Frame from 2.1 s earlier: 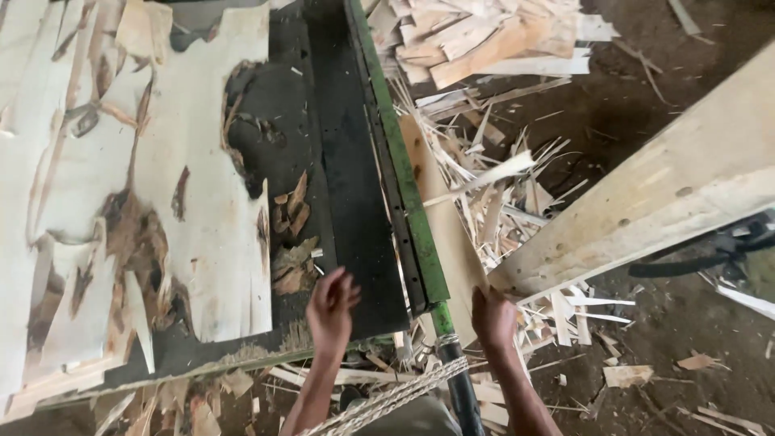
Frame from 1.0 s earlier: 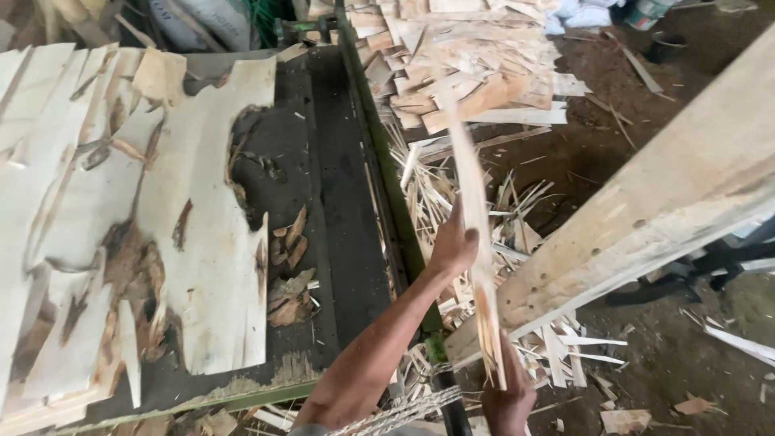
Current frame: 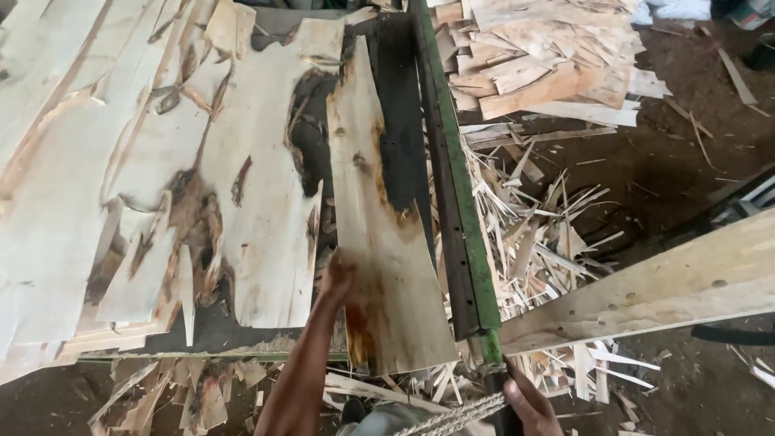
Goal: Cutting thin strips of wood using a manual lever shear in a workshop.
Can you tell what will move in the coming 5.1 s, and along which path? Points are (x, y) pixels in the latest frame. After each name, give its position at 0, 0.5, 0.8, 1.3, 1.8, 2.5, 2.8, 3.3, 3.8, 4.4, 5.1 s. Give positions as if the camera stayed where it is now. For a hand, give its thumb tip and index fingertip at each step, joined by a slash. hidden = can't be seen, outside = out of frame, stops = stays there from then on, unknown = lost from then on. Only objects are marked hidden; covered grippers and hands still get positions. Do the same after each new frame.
long pale wood veneer piece with knot: (378, 224) (382, 235) (398, 243) (416, 246) (422, 250) (427, 222) (425, 209) (418, 203) (411, 198) (411, 199) (424, 202)
green shear blade lever with black handle: (463, 212) (461, 213) (462, 202) (464, 203) (462, 205) (465, 206) (464, 201) (459, 204) (452, 199) (443, 200) (460, 207)
left hand: (352, 266)/(338, 243) (356, 285)/(346, 252) (379, 318)/(361, 291) (400, 326)/(382, 300) (406, 333)/(392, 308) (423, 292)/(407, 269) (427, 277)/(411, 256) (415, 269)/(401, 250) (411, 265)/(397, 246) (409, 270)/(397, 246) (428, 272)/(407, 243)
right hand: (507, 376)/(504, 359) (482, 407)/(498, 364) (490, 405)/(507, 354) (500, 405)/(513, 354) (504, 413)/(516, 353) (501, 401)/(517, 353) (502, 401)/(513, 352) (498, 401)/(515, 352) (500, 391)/(520, 343) (485, 389)/(498, 348) (489, 390)/(509, 354)

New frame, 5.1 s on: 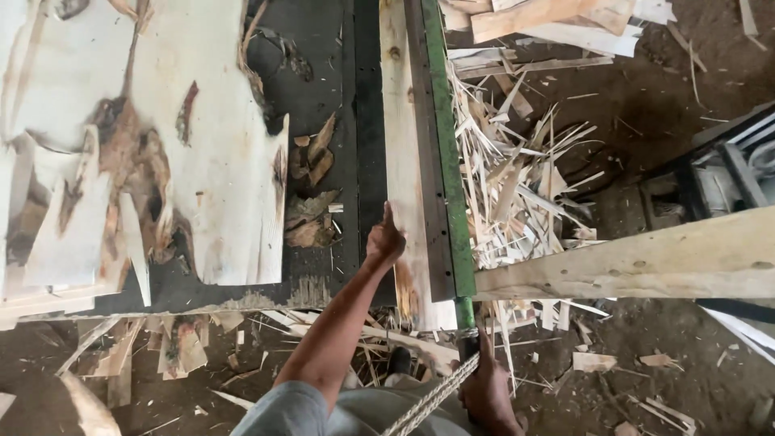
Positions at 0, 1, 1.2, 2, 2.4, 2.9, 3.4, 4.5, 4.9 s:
long pale wood veneer piece with knot: (404, 155) (397, 156) (392, 152) (396, 160) (392, 153) (394, 174) (383, 198) (249, 133) (202, 211)
green shear blade lever with black handle: (443, 170) (441, 167) (430, 166) (430, 175) (430, 168) (445, 166) (445, 169) (453, 179) (452, 185)
left hand: (403, 232)/(383, 200) (400, 230)/(379, 199) (392, 230)/(379, 199) (396, 235)/(382, 199) (396, 236)/(383, 214) (378, 249)/(373, 254) (367, 282)/(363, 293) (328, 225)/(302, 217) (340, 226)/(328, 217)
right hand: (454, 363)/(478, 327) (477, 351)/(481, 325) (460, 346)/(472, 330) (466, 336)/(455, 337) (456, 363)/(471, 340) (456, 360)/(477, 333) (452, 362)/(472, 343) (461, 361)/(474, 333) (464, 360)/(480, 340)

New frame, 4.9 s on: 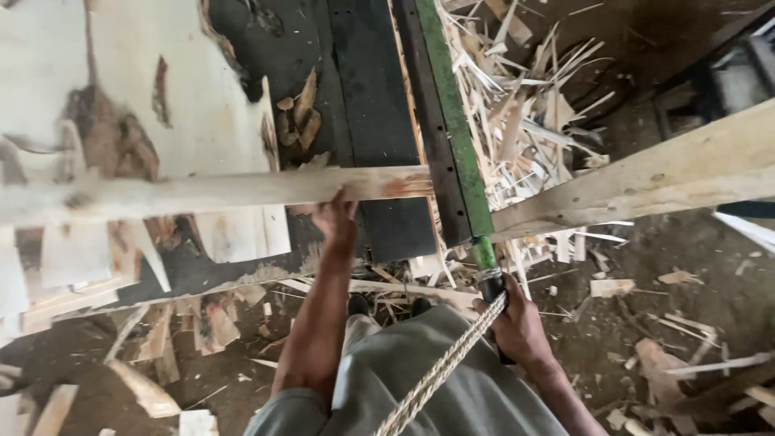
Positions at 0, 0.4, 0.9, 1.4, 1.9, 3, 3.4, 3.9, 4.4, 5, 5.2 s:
long pale wood veneer piece with knot: (200, 194) (202, 193) (233, 203) (224, 202) (234, 141) (291, 180) (199, 210) (214, 162) (217, 159) (189, 166) (191, 154)
green shear blade lever with black handle: (446, 127) (434, 124) (457, 130) (441, 133) (435, 110) (435, 108) (443, 106) (434, 114) (415, 113) (452, 125) (452, 125)
left hand: (339, 189)/(327, 182) (358, 185)/(347, 183) (344, 193)/(339, 191) (347, 183)/(339, 182) (346, 202)/(334, 186) (285, 199)/(295, 197) (215, 212)/(196, 210) (208, 173)/(203, 169) (213, 169)/(212, 165) (182, 173)/(174, 164) (203, 163)/(202, 159)
right hand: (478, 301)/(492, 280) (488, 306)/(493, 295) (486, 306)/(496, 287) (498, 276)/(478, 277) (477, 300)/(481, 278) (481, 308)/(493, 295) (486, 310)/(501, 288) (477, 301)/(483, 283) (465, 296)/(469, 283) (451, 290)/(466, 264) (379, 273)/(396, 241)

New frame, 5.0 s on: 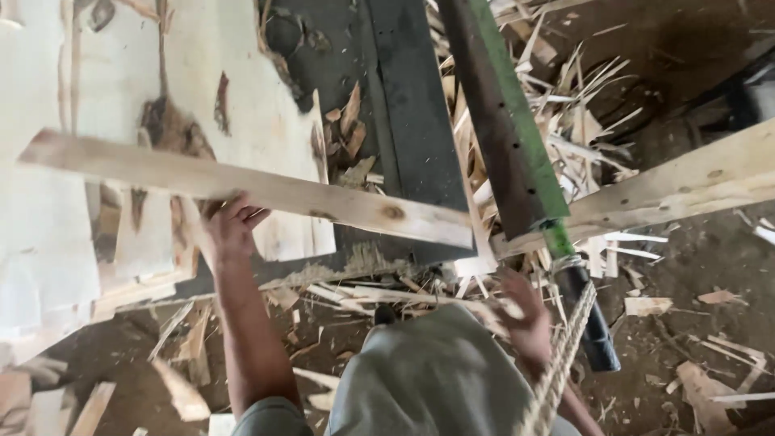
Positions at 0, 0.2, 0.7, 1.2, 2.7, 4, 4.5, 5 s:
long pale wood veneer piece with knot: (248, 189) (258, 177) (381, 142) (395, 163) (380, 157) (385, 159) (386, 157) (380, 162)
thin wood splinter: hidden hidden hidden (429, 245) (425, 259) (412, 213) (411, 212) (408, 232)
left hand: (243, 195)/(235, 188) (266, 185)/(264, 182) (392, 233)/(382, 219) (405, 266)/(397, 269) (384, 266)/(372, 277) (385, 270)/(385, 266) (383, 269)/(374, 275) (375, 273)/(372, 280)
right hand: (499, 301)/(511, 275) (429, 285)/(444, 253) (437, 269)/(438, 262) (440, 260)/(437, 259) (423, 230)/(419, 224) (415, 211)/(415, 210) (414, 196)/(413, 195) (408, 243)/(408, 242)

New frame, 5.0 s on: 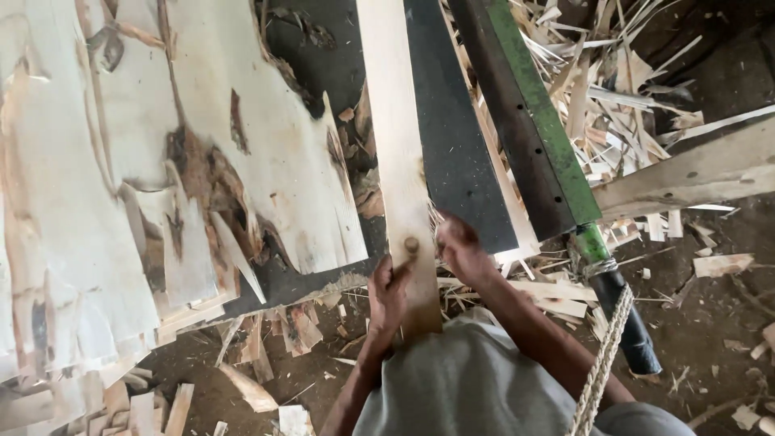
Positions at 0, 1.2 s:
right hand: (435, 230)/(436, 229) (428, 213)/(433, 217)

